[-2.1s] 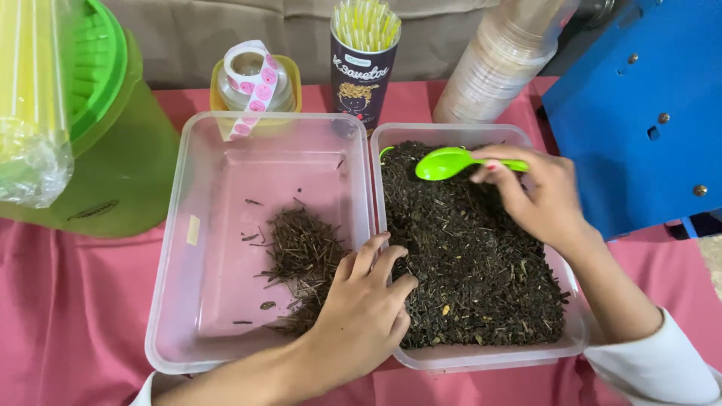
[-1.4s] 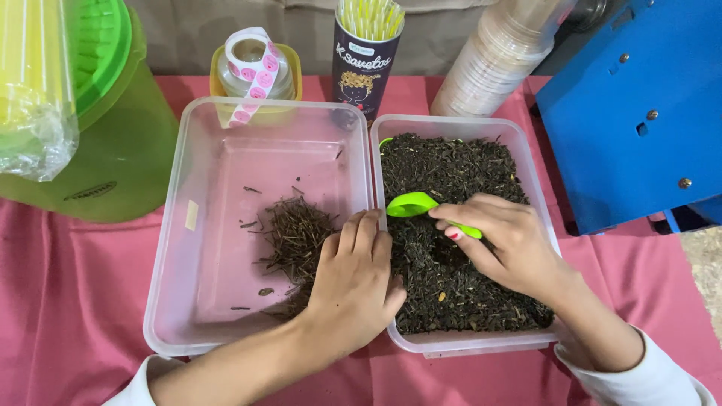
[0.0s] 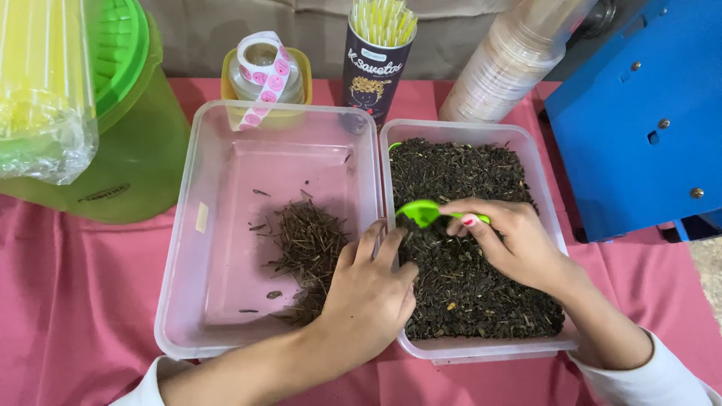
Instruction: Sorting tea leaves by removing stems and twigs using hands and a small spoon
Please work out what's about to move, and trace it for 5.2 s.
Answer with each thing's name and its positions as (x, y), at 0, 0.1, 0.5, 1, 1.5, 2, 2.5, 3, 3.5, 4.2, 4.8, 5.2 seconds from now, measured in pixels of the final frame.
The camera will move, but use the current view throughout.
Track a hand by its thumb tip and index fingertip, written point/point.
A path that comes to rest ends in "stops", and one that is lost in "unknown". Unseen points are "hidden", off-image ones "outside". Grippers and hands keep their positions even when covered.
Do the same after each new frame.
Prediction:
green plastic spoon: (435, 211) (440, 224) (464, 256) (494, 272) (498, 273) (485, 291) (476, 290) (482, 284) (491, 274) (496, 261) (473, 298) (476, 243)
left hand: (411, 289)/(404, 278) (410, 288)/(405, 280) (409, 289)/(406, 283) (414, 290)/(417, 277) (422, 290)/(427, 277) (440, 308)/(439, 304) (434, 304)/(428, 306) (404, 277)/(403, 277) (327, 272)/(319, 261) (373, 352)/(374, 347) (400, 306)/(397, 262) (402, 323)/(400, 286)
right hand: (466, 220)/(441, 212) (473, 228)/(446, 221) (491, 250)/(464, 252) (539, 255)/(503, 265) (543, 255)/(506, 266) (533, 280)/(492, 284) (523, 278)/(484, 284) (537, 273)/(497, 275) (539, 268)/(504, 268) (512, 305)/(503, 285) (505, 319)/(483, 309) (500, 268)/(488, 257)

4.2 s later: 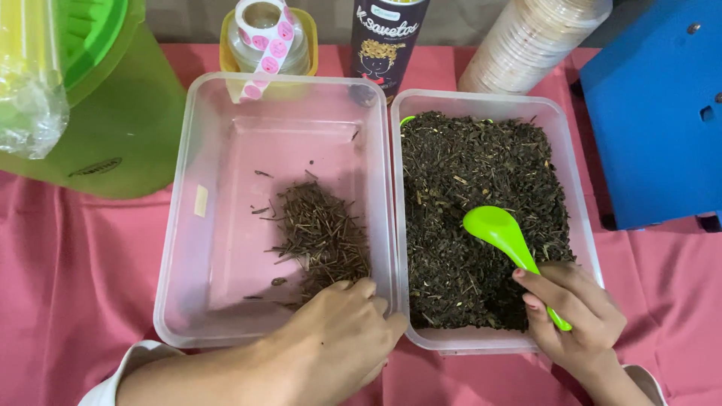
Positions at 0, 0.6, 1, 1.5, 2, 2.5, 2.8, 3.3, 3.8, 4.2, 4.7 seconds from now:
green plastic spoon: (517, 250) (490, 289) (496, 230) (506, 299) (494, 245) (492, 298) (492, 256) (496, 292) (466, 290) (468, 294) (470, 295)
left hand: (380, 341)/(381, 335) (409, 296)/(407, 249) (410, 313)/(410, 274) (406, 320)/(408, 285) (405, 321)/(408, 289) (408, 319)/(407, 288) (408, 317)/(409, 287) (398, 312)/(411, 284) (396, 310)/(409, 285) (401, 324)/(411, 284) (415, 364)/(415, 325)
right hand: (532, 299)/(523, 277) (524, 315)/(500, 302) (521, 258)/(508, 245) (545, 320)/(519, 311) (510, 272)/(500, 258) (518, 304)/(498, 304) (515, 267)/(498, 263) (521, 336)/(503, 310) (478, 323)/(466, 306) (491, 293)/(472, 302) (484, 291)/(476, 302)

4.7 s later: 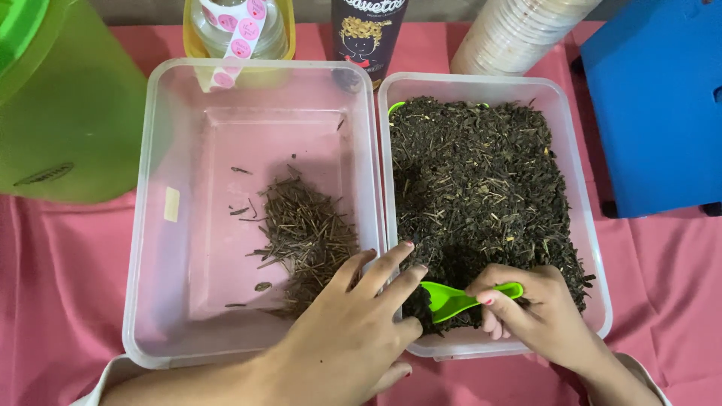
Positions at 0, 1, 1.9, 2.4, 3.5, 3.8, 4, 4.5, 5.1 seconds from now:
green plastic spoon: (465, 299) (468, 290) (517, 264) (469, 235) (495, 263) (568, 212) (581, 161) (511, 235) (558, 156)
left hand: (407, 375)/(407, 333) (408, 355)/(409, 308) (397, 350)/(402, 307) (404, 356)/(400, 309) (401, 355)/(400, 309) (403, 353)/(396, 311) stops
right hand: (479, 296)/(471, 305) (497, 270)/(471, 287) (536, 308)/(523, 289) (479, 287)/(471, 252) (478, 308)/(492, 284) (567, 269)/(571, 235) (575, 198)/(575, 174) (494, 277)/(503, 264) (561, 190)/(549, 172)

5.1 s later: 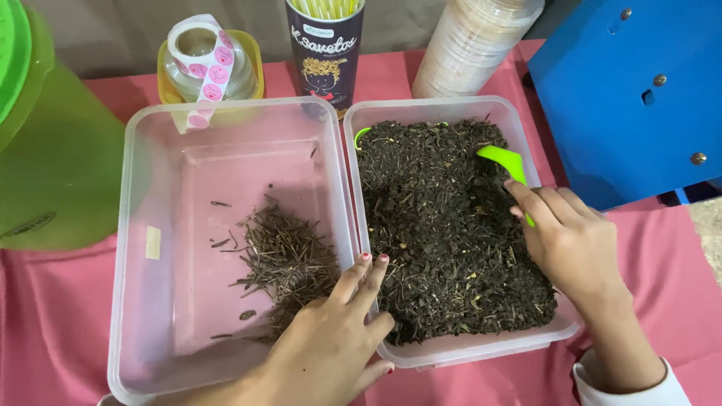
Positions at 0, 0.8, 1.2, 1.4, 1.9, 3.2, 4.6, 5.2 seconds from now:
green plastic spoon: (514, 169) (496, 208) (524, 185) (508, 191) (527, 219) (510, 213) (522, 260) (484, 303)
left hand: (387, 368)/(376, 328) (389, 369)/(379, 329) (388, 368)/(377, 329) (387, 368)/(379, 329) (390, 369)/(377, 329) (391, 367)/(381, 330) (394, 370)/(384, 327) (436, 324)/(439, 323)
right hand: (521, 200)/(508, 184) (504, 241)/(492, 226) (524, 218)/(514, 203) (507, 221)/(503, 204) (565, 197)/(525, 214) (531, 265)/(513, 241) (576, 254)/(546, 267) (528, 291)/(502, 305)

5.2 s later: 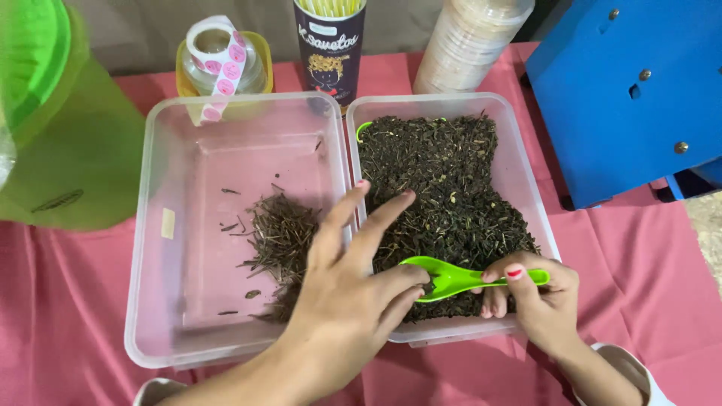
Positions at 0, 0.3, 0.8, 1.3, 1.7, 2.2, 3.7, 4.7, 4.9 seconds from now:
green plastic spoon: (469, 279) (470, 286) (472, 284) (472, 281) (476, 276) (470, 273) (489, 237) (471, 291) (460, 286)
left hand: (418, 288)/(421, 287) (421, 290)/(419, 298) (432, 285)/(427, 290) (433, 281)/(430, 286) (442, 277)/(442, 278) (438, 270)/(452, 260) (400, 267)/(403, 247) (399, 311)/(405, 320) (402, 302)/(402, 321)
right hand: (509, 265)/(486, 281) (503, 269)/(480, 288) (504, 258)/(481, 285) (505, 255)/(481, 279) (510, 250)/(482, 275) (513, 248)/(482, 271) (495, 309)/(491, 274) (498, 321)/(482, 313) (481, 276)/(467, 291)

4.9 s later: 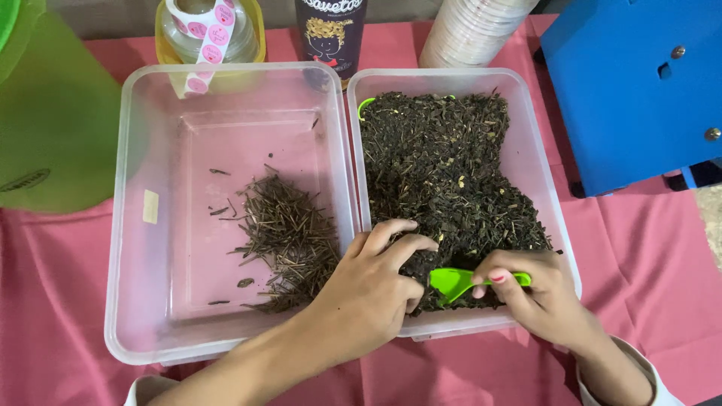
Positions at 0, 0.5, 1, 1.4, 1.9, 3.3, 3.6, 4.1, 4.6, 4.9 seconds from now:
green plastic spoon: (469, 280) (505, 257) (504, 250) (500, 251) (472, 273) (471, 273) (472, 270) (474, 263) (478, 251) (472, 249)
small dark tea twig: hidden hidden hidden hidden hidden hidden (436, 274) (346, 245) hidden hidden
left hand: (407, 296)/(405, 315) (404, 274)/(423, 269) (406, 267)/(428, 255) (425, 273)/(441, 255) (427, 290)/(428, 283) (443, 290)/(448, 278) (431, 277)/(444, 267) (345, 253)/(345, 247) (311, 231)/(304, 223) (370, 244)/(369, 216)
right hand: (493, 272)/(475, 285) (556, 217)/(521, 247) (562, 212)/(525, 241) (555, 228)/(525, 250) (517, 252)/(482, 270) (512, 243)/(475, 272) (514, 239)/(484, 268) (528, 233)/(493, 257) (529, 228)/(499, 246) (525, 233)/(496, 247)

